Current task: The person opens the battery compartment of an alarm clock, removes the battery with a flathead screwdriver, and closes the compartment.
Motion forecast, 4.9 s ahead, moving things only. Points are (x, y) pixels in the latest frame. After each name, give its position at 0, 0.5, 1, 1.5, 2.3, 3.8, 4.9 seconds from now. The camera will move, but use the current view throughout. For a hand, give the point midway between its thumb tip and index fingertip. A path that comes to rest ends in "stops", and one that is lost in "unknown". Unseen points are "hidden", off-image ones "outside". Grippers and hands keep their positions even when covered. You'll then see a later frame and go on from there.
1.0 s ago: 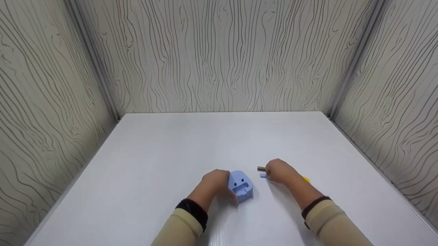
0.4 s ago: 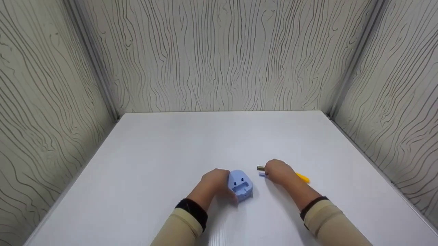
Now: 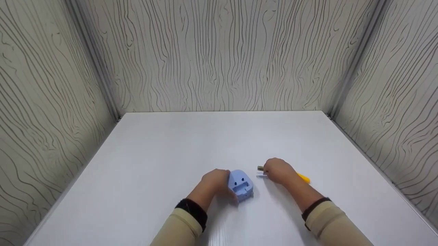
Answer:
small blue battery cover: (262, 173) (246, 179) (241, 185) (239, 187) stops
right hand: (270, 179) (252, 183) (248, 190) (247, 195) stops

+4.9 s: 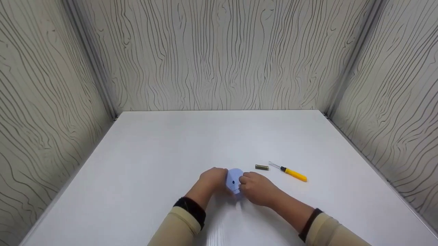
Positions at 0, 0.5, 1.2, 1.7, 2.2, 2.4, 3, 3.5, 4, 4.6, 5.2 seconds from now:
light blue alarm clock: (237, 183) (237, 183) (238, 184) (237, 183) (237, 179) (236, 176) (238, 171) (235, 166) (229, 165) (228, 174) (228, 175)
small blue battery cover: (237, 188) (237, 188) (239, 187) (239, 187) (238, 183) (236, 178) hidden hidden hidden hidden hidden
left hand: (235, 193) (235, 193) (236, 193) (238, 191) (238, 187) (238, 181) (237, 178) (233, 170) (225, 166) (221, 175) (220, 178)
right hand: (246, 195) (244, 196) (246, 194) (245, 194) (247, 190) (247, 185) (251, 176) (247, 163) (243, 163) (242, 170) (243, 172)

